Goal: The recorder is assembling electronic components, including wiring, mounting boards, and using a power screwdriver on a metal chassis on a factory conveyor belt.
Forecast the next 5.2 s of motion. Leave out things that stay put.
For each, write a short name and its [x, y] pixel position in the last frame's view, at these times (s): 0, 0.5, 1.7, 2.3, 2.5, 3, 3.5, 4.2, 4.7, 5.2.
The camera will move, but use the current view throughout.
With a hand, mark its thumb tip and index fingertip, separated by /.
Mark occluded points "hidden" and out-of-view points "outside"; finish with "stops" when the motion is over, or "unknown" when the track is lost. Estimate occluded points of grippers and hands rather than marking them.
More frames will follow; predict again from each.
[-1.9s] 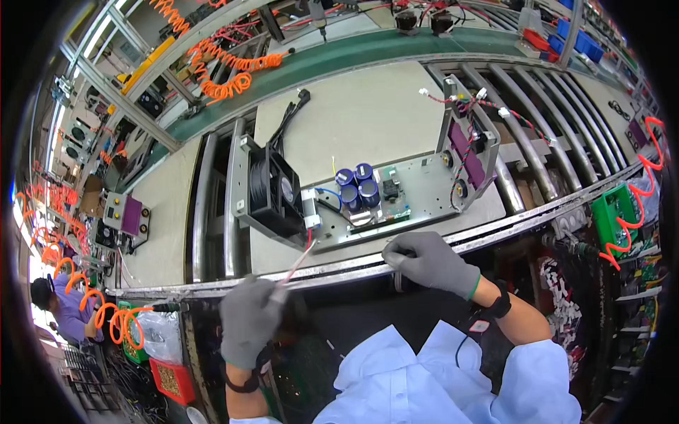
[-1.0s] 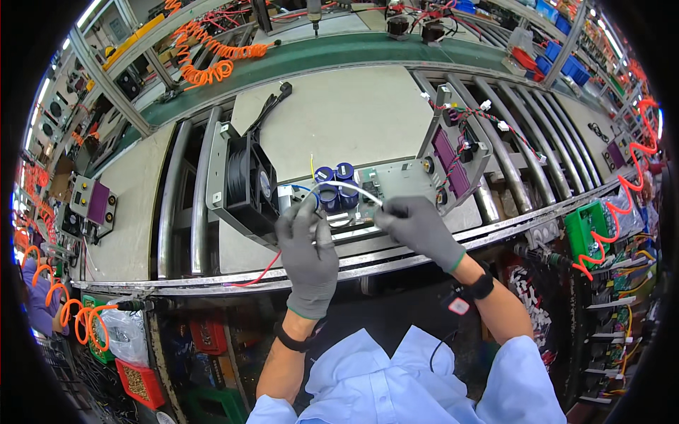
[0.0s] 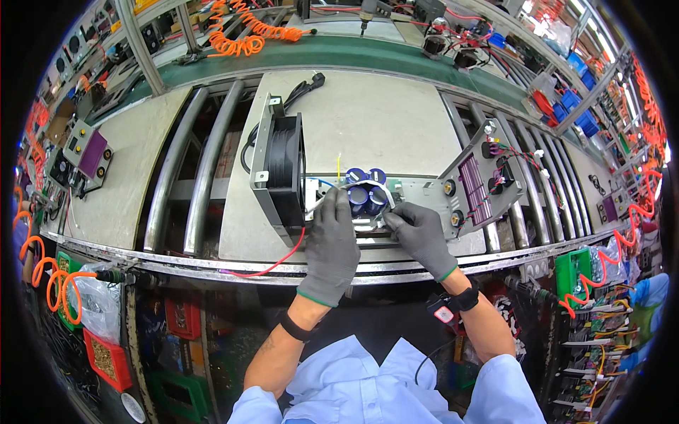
red wire: [276, 264] [276, 264] [363, 216] [358, 210] [359, 209] [360, 208] stops
left hand: [342, 223]/[339, 191] [349, 242]/[351, 216] [378, 244]/[382, 225] [373, 254]/[381, 227] [371, 253]/[381, 226] [371, 255]/[381, 228] [356, 251]/[366, 220] [346, 240]/[354, 209] [346, 241]/[353, 211] [351, 245]/[356, 215]
right hand: [386, 214]/[386, 221] [382, 223]/[388, 222] [411, 224]/[414, 218] [408, 203]/[408, 200] [406, 203]/[407, 202] [403, 208]/[410, 211] [398, 246]/[403, 234] [505, 318]/[508, 323] [511, 324]/[505, 323] [517, 334]/[515, 332]

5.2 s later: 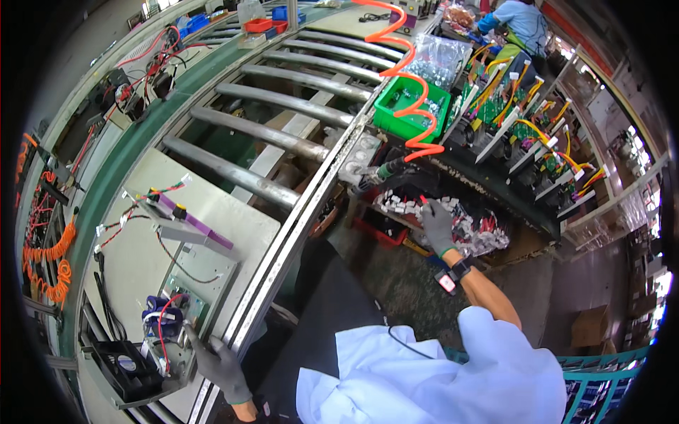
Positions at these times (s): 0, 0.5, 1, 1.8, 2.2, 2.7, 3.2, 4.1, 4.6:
black sleeved cable with white connectors: [425, 201] [308, 320] [228, 330] [99, 209] [156, 187] [170, 196] [175, 201] [155, 222] [146, 266]
left hand: [207, 340]/[183, 325] [325, 323]/[309, 309] [271, 333]/[250, 316] [204, 337]/[193, 324] [232, 328]/[221, 322] [232, 329]/[219, 322] [238, 327]/[221, 318] [241, 326]/[220, 313] [228, 328]/[209, 315]
right hand: [426, 206]/[423, 204] [321, 301]/[320, 293] [245, 291]/[248, 301] [148, 290]/[147, 284] [177, 276]/[178, 269] [177, 288]/[179, 278] [188, 288]/[191, 278] [168, 282]/[167, 268] [157, 286]/[165, 281]

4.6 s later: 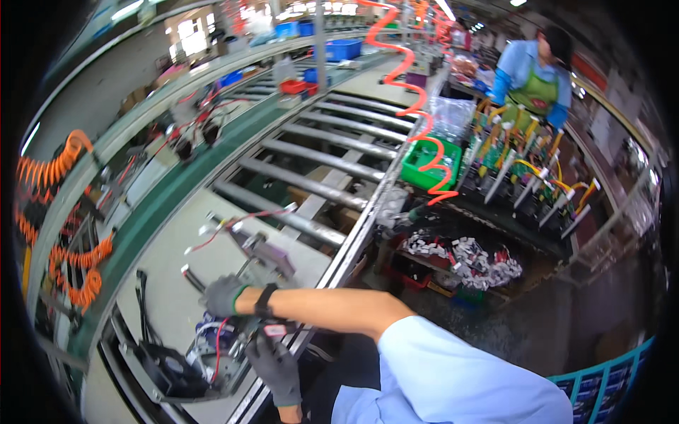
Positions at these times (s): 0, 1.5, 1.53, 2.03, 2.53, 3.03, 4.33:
black sleeved cable with white connectors: [199, 286] hidden hidden hidden hidden [217, 273] [217, 273]
green circuit board assembly: [564, 212] [599, 217] [604, 218] hidden [230, 336] [253, 329] [238, 331]
left hand: [277, 345]/[261, 332] [316, 321]/[316, 311] [323, 318]/[323, 309] [481, 316]/[455, 286] [298, 401]/[205, 378] [273, 380]/[259, 376] [285, 372]/[262, 351]
right hand: [209, 305]/[216, 303] [612, 215]/[602, 221] [616, 220]/[606, 226] [581, 265]/[573, 288] [408, 315]/[399, 301] [366, 327]/[316, 319] [324, 315]/[294, 297]

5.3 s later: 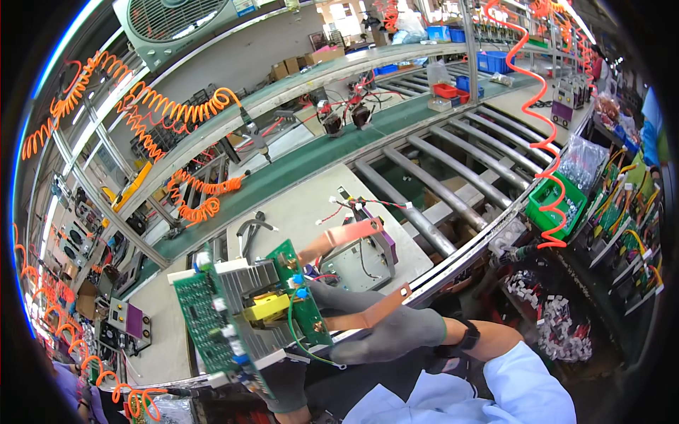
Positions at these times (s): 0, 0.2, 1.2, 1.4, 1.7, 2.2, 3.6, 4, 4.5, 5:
metal chassis with fan and purple panel: [339, 270] [339, 270] [339, 270] [339, 270] [339, 270] [339, 270] [329, 279] [336, 275] [333, 285] [294, 291]
green circuit board assembly: [249, 313] [237, 295] [265, 262] [274, 257] [301, 248] [311, 252] [312, 248] [318, 248] [296, 264] [296, 264]
left hand: [272, 346]/[249, 328] [209, 359]/[232, 318] [213, 322]/[243, 289] [224, 310]/[249, 281] [263, 288]/[270, 269] [280, 283]/[289, 276] [308, 319]/[302, 318] [317, 316]/[315, 323] [309, 329]/[309, 335] [273, 330]/[268, 330]
right hand: [334, 356]/[309, 310] [383, 271]/[392, 218] [366, 168]/[361, 191] [373, 165]/[366, 188] [376, 165]/[368, 187] [381, 164]/[372, 184] [314, 267]/[310, 244] [325, 271]/[318, 251] [369, 318]/[359, 300] [567, 244]/[567, 239]

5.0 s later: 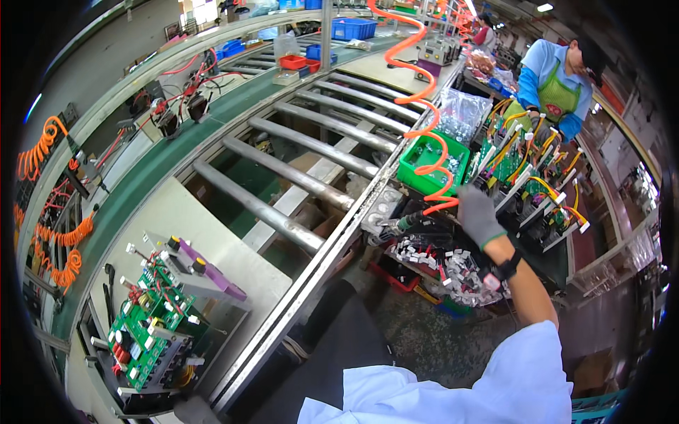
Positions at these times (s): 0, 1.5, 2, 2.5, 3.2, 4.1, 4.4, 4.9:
pneumatic angle screwdriver: hidden hidden hidden hidden outside [195, 418] outside [212, 419]
small silver bolt: hidden hidden hidden hidden [264, 334] [261, 342] [258, 343] [252, 325]
left hand: [180, 387]/[177, 388] [197, 381]/[192, 381] outside outside outside [258, 411]/[262, 396] [267, 416]/[269, 398] [272, 394]/[272, 379]
right hand: [457, 202]/[455, 196] [411, 151]/[406, 144] unknown

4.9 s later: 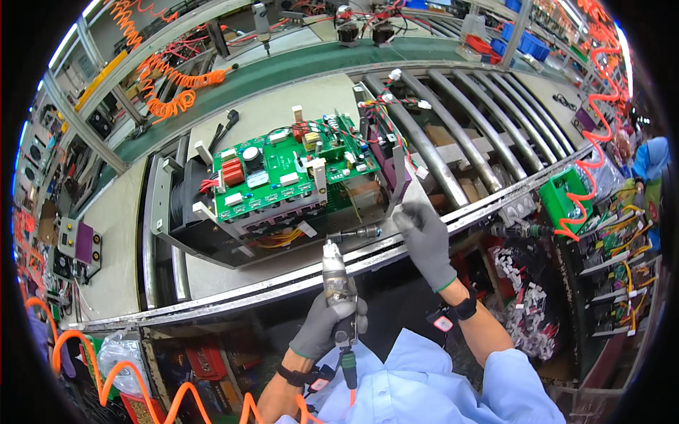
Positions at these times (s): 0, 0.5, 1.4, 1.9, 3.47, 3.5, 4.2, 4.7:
pneumatic angle screwdriver: [338, 291] [346, 272] [345, 265] [354, 269] [357, 286] [356, 285] [378, 252] [377, 245]
left hand: [352, 306]/[356, 293] [368, 278]/[368, 269] [376, 261]/[380, 260] [375, 259]/[376, 266] [360, 291]/[364, 285] [360, 289]/[364, 284] [370, 225]/[380, 227] [370, 218]/[378, 219]
right hand: [391, 221]/[401, 209] [382, 188]/[419, 163] [387, 185]/[405, 169] [383, 188]/[401, 169] [384, 215]/[384, 230] [385, 214]/[386, 228] [379, 223]/[392, 200] [373, 229]/[392, 201]

